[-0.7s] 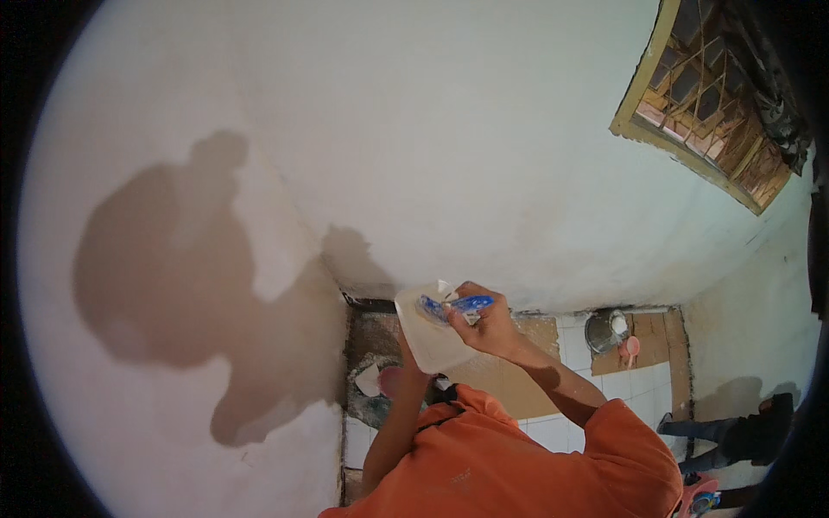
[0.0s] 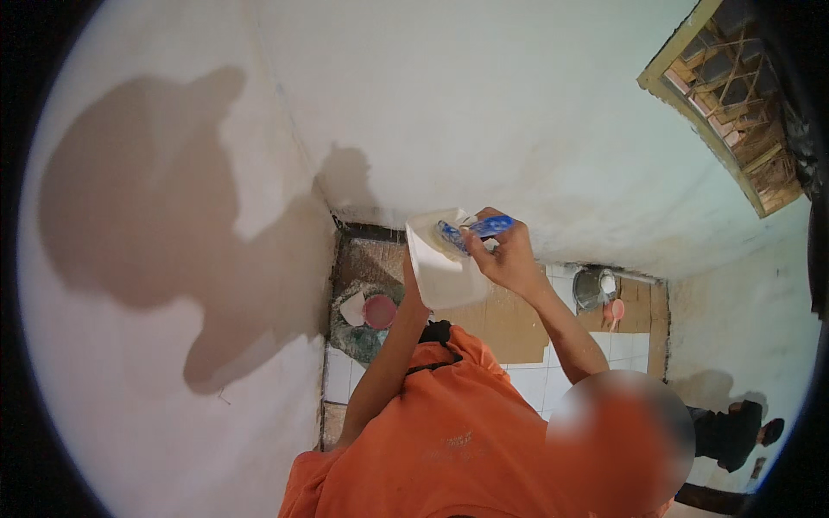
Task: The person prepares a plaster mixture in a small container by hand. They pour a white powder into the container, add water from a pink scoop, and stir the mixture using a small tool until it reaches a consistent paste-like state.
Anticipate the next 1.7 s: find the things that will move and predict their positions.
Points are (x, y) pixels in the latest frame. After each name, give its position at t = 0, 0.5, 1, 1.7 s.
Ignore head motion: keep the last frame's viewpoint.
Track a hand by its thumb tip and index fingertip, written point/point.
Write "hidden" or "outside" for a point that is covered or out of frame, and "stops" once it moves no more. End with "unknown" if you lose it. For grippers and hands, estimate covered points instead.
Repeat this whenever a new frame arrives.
translucent white plastic container: (447, 262) (432, 277) (417, 288) (390, 284)
blue-handled brush: (475, 231) (462, 250) (445, 262) (425, 258)
left hand: (412, 239)/(441, 225) (395, 251)/(422, 238) (379, 271)/(402, 259) (349, 275)/(376, 250)
right hand: (471, 232)/(475, 233) (452, 249)/(455, 252) (432, 262)/(437, 265) (414, 258)/(413, 263)

